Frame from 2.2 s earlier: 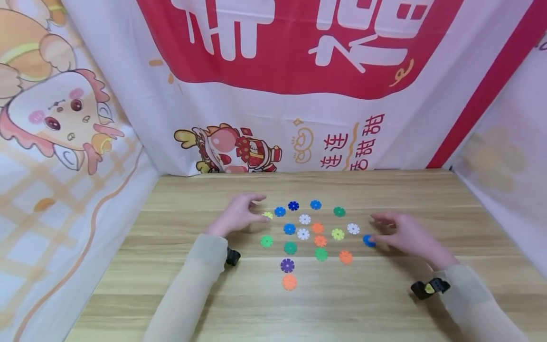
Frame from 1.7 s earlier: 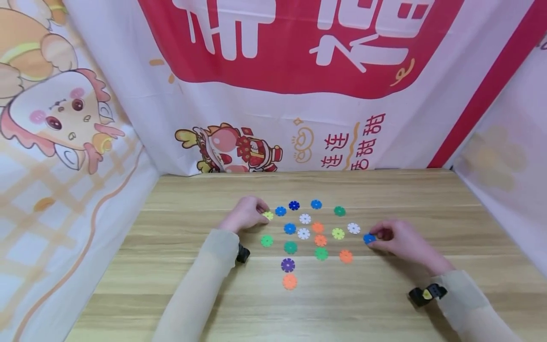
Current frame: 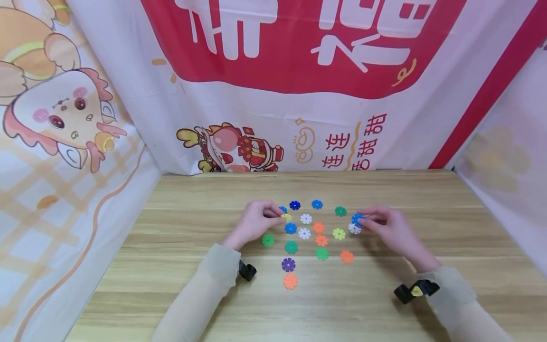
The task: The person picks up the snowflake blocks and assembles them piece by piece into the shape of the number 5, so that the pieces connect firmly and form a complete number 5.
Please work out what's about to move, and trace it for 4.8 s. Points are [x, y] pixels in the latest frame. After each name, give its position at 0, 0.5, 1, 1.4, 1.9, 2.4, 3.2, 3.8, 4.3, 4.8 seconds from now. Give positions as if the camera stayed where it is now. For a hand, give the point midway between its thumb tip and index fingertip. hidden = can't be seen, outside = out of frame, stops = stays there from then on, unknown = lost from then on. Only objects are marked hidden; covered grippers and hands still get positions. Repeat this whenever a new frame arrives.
yellow snowflake block: [286, 218] [297, 224] [302, 228] [302, 229] [302, 232] [303, 232] [309, 233] stops
blue snowflake block: [358, 219] [338, 225] [317, 229] [313, 230] [310, 232] [312, 231] [320, 233] stops
left hand: [281, 218] [291, 225] [295, 230] [296, 231] [296, 234] [297, 234] [282, 226] [266, 237] [266, 239] [268, 234]
right hand: [353, 217] [335, 222] [314, 224] [310, 225] [308, 227] [305, 230] [310, 234] [315, 233] stops

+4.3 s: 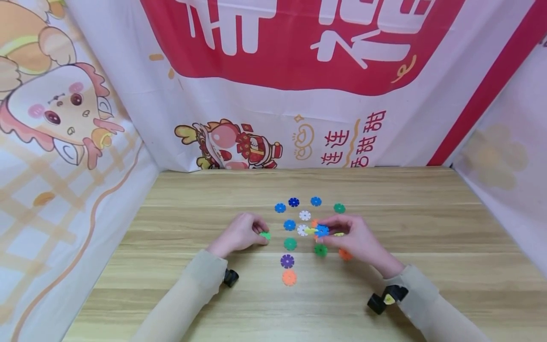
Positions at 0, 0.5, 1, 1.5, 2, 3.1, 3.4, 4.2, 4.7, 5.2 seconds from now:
light green snowflake block: [266, 236] [268, 231] [280, 228] [292, 226] [295, 228] [299, 230] [301, 232] [303, 231] stops
left hand: [264, 237] [267, 231] [277, 224] [288, 222] [291, 224] [293, 226] [294, 229] [292, 218] [280, 200] [278, 206]

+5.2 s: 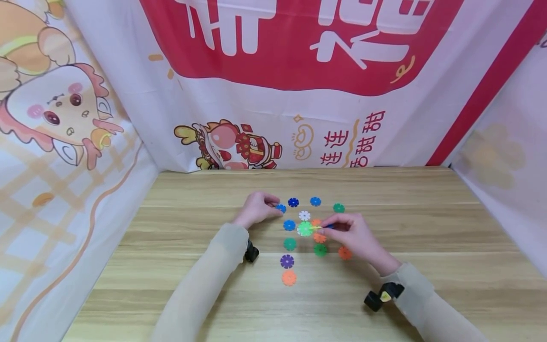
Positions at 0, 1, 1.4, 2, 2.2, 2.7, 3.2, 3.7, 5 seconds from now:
blue snowflake block: [281, 208] [282, 210] [282, 210] [286, 214] [290, 220] [294, 227] [296, 230] [299, 231] [300, 237]
left hand: [278, 206] [278, 209] [278, 210] [280, 215] [284, 221] [288, 229] [291, 232] [294, 232] [295, 240]
right hand: [315, 229] [316, 228] [317, 228] [317, 227] [318, 227] [317, 227] [317, 229] [311, 229] [306, 239]

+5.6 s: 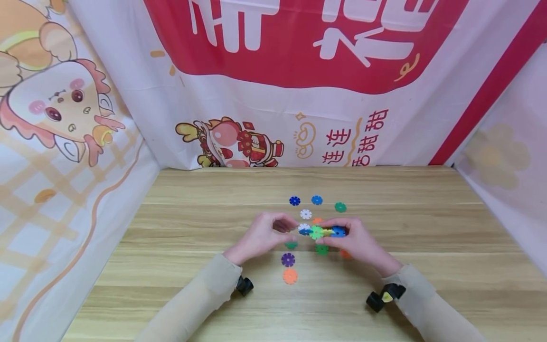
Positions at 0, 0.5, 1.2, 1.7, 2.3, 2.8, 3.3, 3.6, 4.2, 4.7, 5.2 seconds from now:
light green snowflake block: [316, 233] [321, 231] [320, 232] [320, 233] [321, 230] [321, 230] [321, 228] [320, 230] hidden hidden [327, 227]
blue snowflake block: [305, 232] [310, 230] [309, 231] [309, 232] [310, 229] [309, 229] [310, 228] [310, 228] [313, 230] stops
blue snowflake block: [292, 223] [292, 223] [291, 224] [289, 223] [292, 226] [297, 228] [300, 228] [301, 228] [303, 230] [305, 231] [307, 229]
left hand: [293, 232] [291, 218] [288, 223] [288, 222] [289, 221] [292, 224] [294, 223] [294, 224] [297, 226] stops

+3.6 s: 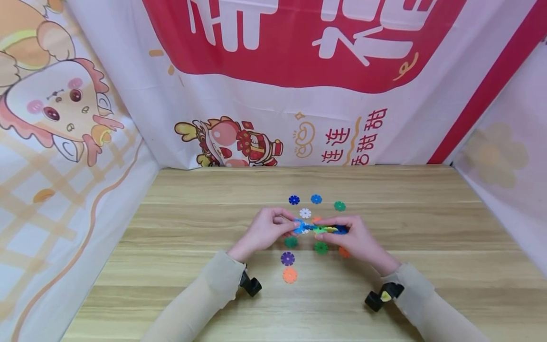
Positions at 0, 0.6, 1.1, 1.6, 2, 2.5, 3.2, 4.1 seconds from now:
blue snowflake block: [309, 227] [313, 230] [313, 230] [316, 228] [315, 229] [316, 228] [321, 225] [320, 224]
blue snowflake block: [300, 227] [302, 230] [304, 231] [306, 228] [306, 227] [306, 226] [310, 221] [310, 220]
left hand: [293, 223] [297, 225] [299, 226] [300, 224] [300, 221] [302, 220] [290, 241] [290, 243]

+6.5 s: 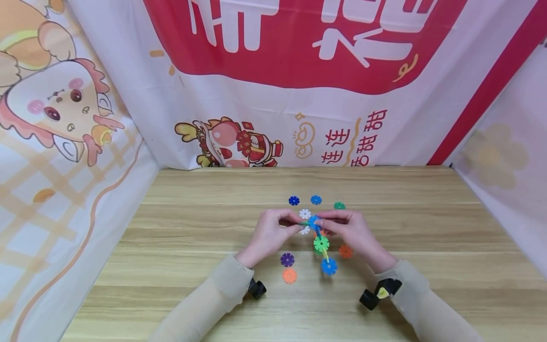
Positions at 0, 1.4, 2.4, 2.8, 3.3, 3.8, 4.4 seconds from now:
purple snowflake block: [287, 259] [287, 259] [288, 259] [291, 248] [295, 230] [298, 230] [300, 229]
left hand: [300, 225] [296, 233] [286, 260] [288, 249] [290, 228] [294, 226] [296, 225]

